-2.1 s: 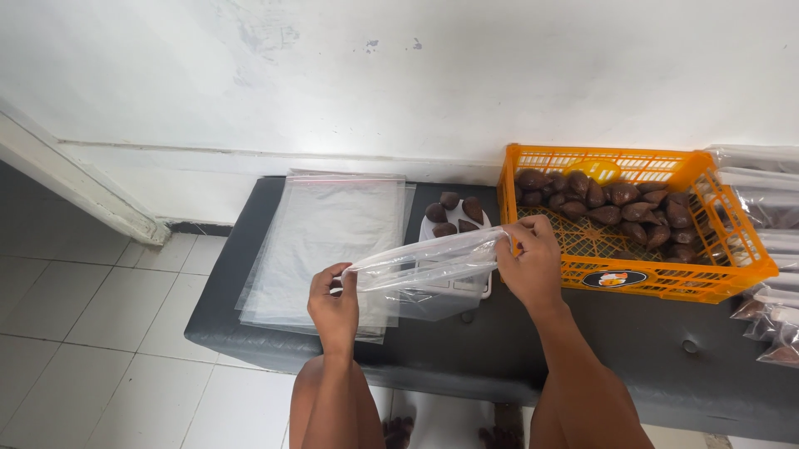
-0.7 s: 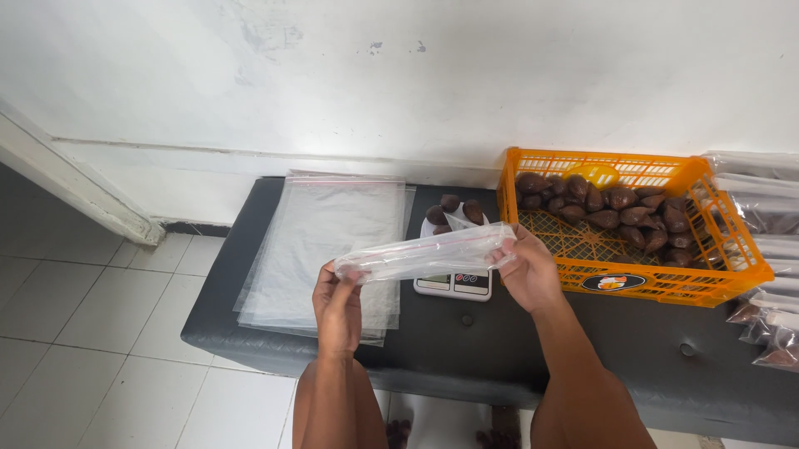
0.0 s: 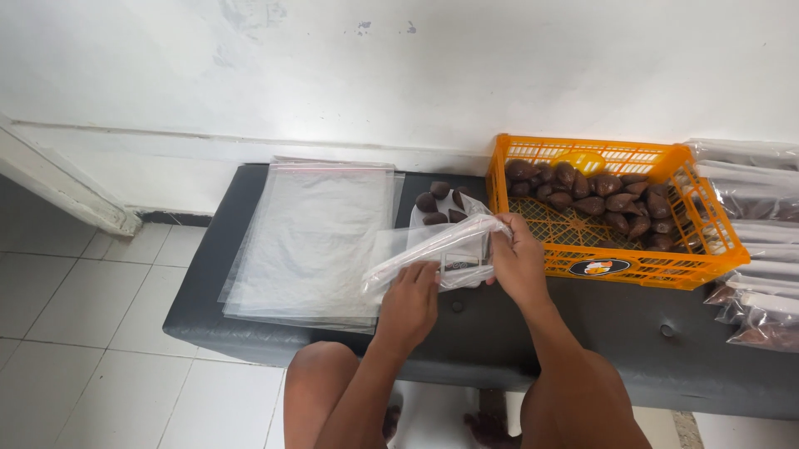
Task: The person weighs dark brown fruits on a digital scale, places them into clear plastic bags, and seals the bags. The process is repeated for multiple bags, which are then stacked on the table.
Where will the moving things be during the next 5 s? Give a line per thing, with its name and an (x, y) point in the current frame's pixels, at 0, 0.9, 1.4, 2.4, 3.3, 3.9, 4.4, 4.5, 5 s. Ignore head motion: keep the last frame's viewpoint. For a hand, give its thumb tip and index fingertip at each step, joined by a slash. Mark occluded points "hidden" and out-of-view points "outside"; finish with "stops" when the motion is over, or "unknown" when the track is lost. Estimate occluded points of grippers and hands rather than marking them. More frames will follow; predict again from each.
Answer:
clear zip plastic bag: (434, 253) (457, 323) (455, 319) stops
dark brown salak fruit: (457, 216) (457, 216) (457, 216) (457, 216) (459, 217) (445, 314) (420, 310) stops
left hand: (435, 279)/(439, 265) (424, 337)/(433, 297) (445, 330)/(440, 323) (407, 235)/(418, 229) (410, 233)/(415, 230) (419, 239)/(415, 242) (416, 249)/(389, 260) (413, 248)/(384, 260) (417, 246)/(405, 248)
right hand: (500, 232)/(492, 222) (492, 346)/(483, 295) (490, 325)/(470, 303) (490, 275)/(486, 273) (463, 227)/(464, 214) (453, 329)/(448, 314) (428, 330)/(426, 318) (425, 322)/(425, 314) (436, 230)/(444, 210)

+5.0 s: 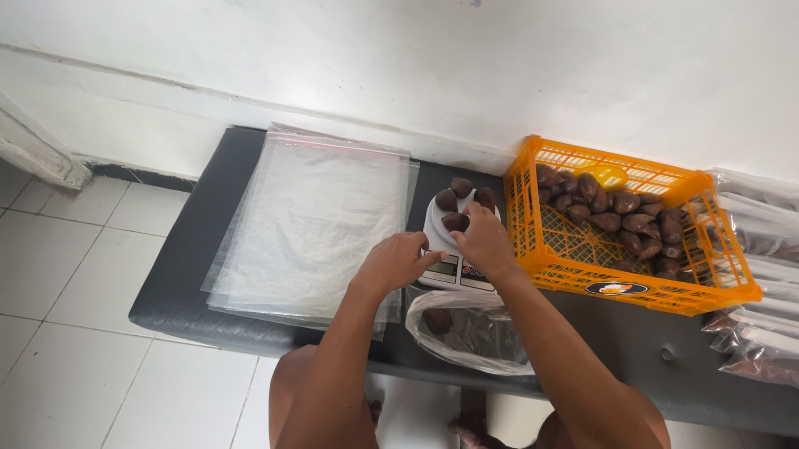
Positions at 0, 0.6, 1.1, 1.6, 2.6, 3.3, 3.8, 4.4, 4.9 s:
dark brown salak fruit: (456, 222) (486, 272) (462, 323) stops
dark brown salak fruit: (446, 200) (446, 200) (446, 200) (446, 200) (446, 200) (447, 208) (492, 268) (501, 299) (492, 328)
left hand: (446, 255)/(426, 253) (451, 254)/(441, 253) (464, 309)/(456, 281) (458, 275)/(456, 270) (440, 268)/(442, 270) (419, 251)/(432, 250) (473, 261)/(480, 240) (491, 289)/(493, 280) (423, 255)/(447, 254)
right hand: (455, 234)/(465, 213) (494, 281)/(490, 259) (469, 338)/(467, 322) (471, 327)/(471, 321) (523, 294)/(510, 298) (452, 229)/(436, 210) (482, 279)/(502, 258) (502, 317)/(510, 288) (498, 345)/(501, 321)

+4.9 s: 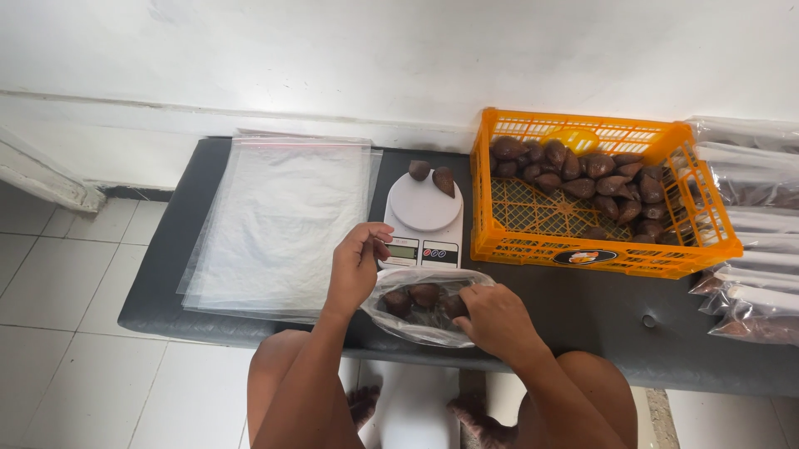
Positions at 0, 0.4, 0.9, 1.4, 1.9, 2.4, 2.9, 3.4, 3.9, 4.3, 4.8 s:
dark brown salak fruit: (419, 170) (419, 170) (419, 170) (418, 172) (408, 186) (430, 283) (432, 316) (422, 313) stops
dark brown salak fruit: (443, 181) (443, 181) (443, 181) (443, 181) (443, 181) (443, 181) (443, 181) (443, 181) (443, 181) (442, 178) (447, 203)
left hand: (368, 238)/(389, 234) (366, 243)/(390, 236) (380, 253)/(393, 241) (412, 193)/(418, 174) (407, 197)/(414, 177) (436, 303)/(426, 275) (417, 323)/(438, 317) (414, 307)/(425, 309) (389, 272)/(397, 290) (377, 243)/(386, 259) (384, 239)/(393, 255)
right hand: (460, 320)/(463, 297) (457, 304)/(461, 294) (496, 252)/(508, 287) (562, 227)/(553, 264) (568, 226)/(559, 263) (525, 245)/(531, 282) (525, 251)/(529, 291) (521, 249)/(529, 289) (519, 233)/(510, 259) (444, 197)/(433, 166) (435, 214)/(437, 189)

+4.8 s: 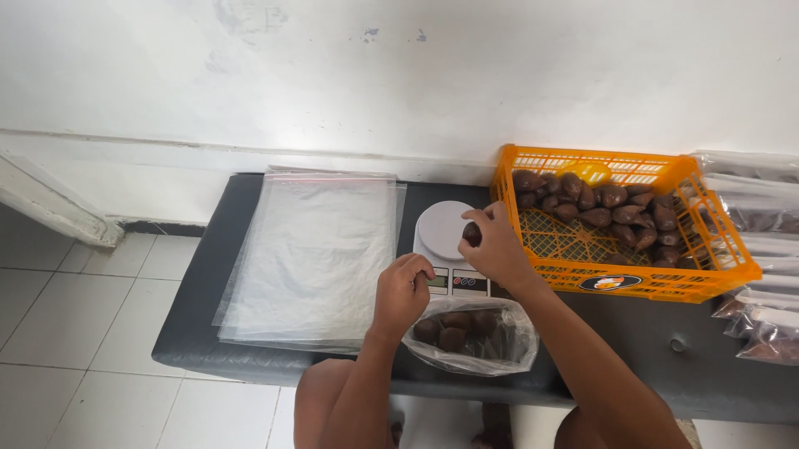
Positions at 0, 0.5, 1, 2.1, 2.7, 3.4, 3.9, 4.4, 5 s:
clear zip plastic bag: (469, 335) (476, 339) (471, 337) (464, 326) (466, 315) (483, 311) (480, 316) (475, 312) (482, 322)
dark brown salak fruit: (473, 232) (539, 292) (484, 341) (478, 340) hidden hidden hidden hidden hidden
left hand: (420, 266)/(431, 282) (456, 314)/(459, 327) (458, 314)/(462, 321) (400, 317)/(393, 312) (403, 307)/(395, 299) (399, 288)/(406, 293) (416, 307)/(408, 298) (387, 300)/(386, 298) (393, 300)/(397, 294)
right hand: (465, 243)/(465, 219) (541, 310)/(538, 278) (495, 357)/(481, 333) (520, 323)/(525, 315) (525, 310)/(527, 295) (558, 289)/(544, 288) (544, 297)/(548, 294) (551, 305)/(551, 288) (573, 312)/(561, 304)

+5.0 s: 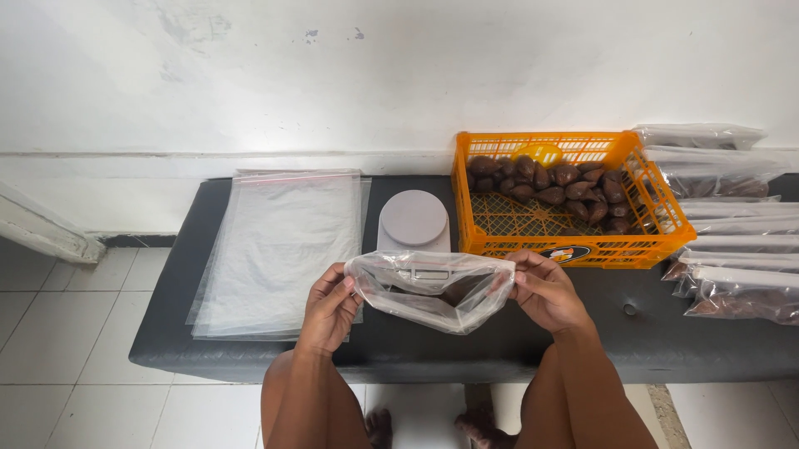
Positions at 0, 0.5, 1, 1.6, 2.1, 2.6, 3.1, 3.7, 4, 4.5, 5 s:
clear zip plastic bag: (431, 291) (437, 284) (439, 280) (441, 285) (441, 281) (391, 221) (334, 186) (351, 219) (355, 223) (360, 225) (364, 223)
left hand: (352, 280)/(356, 274) (343, 284)/(352, 278) (352, 284)/(357, 276) (356, 293)/(362, 275) (330, 268)/(341, 264) (273, 176)/(286, 175) (265, 200)/(259, 208) (298, 265)/(294, 266) (285, 264)/(279, 259) (295, 253)/(301, 251) (289, 277)/(289, 269)
right hand: (516, 276)/(507, 270) (529, 272)/(522, 263) (529, 261)/(519, 259) (530, 273)/(525, 258) (558, 260)/(543, 254) (497, 133)/(483, 129) (399, 184)/(395, 164) (416, 236)/(417, 224) (429, 231)/(431, 222) (422, 225)/(427, 220) (444, 230)/(442, 227)

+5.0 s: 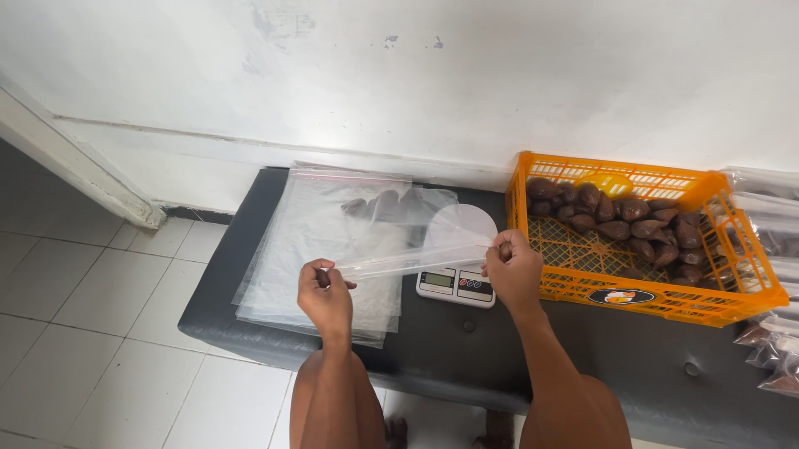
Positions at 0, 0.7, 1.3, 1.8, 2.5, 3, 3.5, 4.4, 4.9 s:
clear zip plastic bag: (412, 233) (418, 239) (419, 245) (417, 246) (420, 251) (417, 259) (420, 250) (433, 250) (429, 252)
left hand: (331, 276)/(333, 269) (353, 269)/(348, 266) (362, 274)/(361, 269) (343, 270)/(348, 276) (349, 275)/(343, 278) (354, 270)/(359, 276) (342, 283)/(339, 281) (348, 283)/(351, 274) (349, 291)/(348, 280)
right hand: (492, 252)/(491, 249) (498, 256)/(500, 256) (500, 261)/(494, 256) (482, 268)/(495, 263) (492, 274)/(494, 268) (499, 288)/(487, 278) (504, 272)/(503, 262) (536, 262)/(531, 254) (530, 270)/(528, 266)

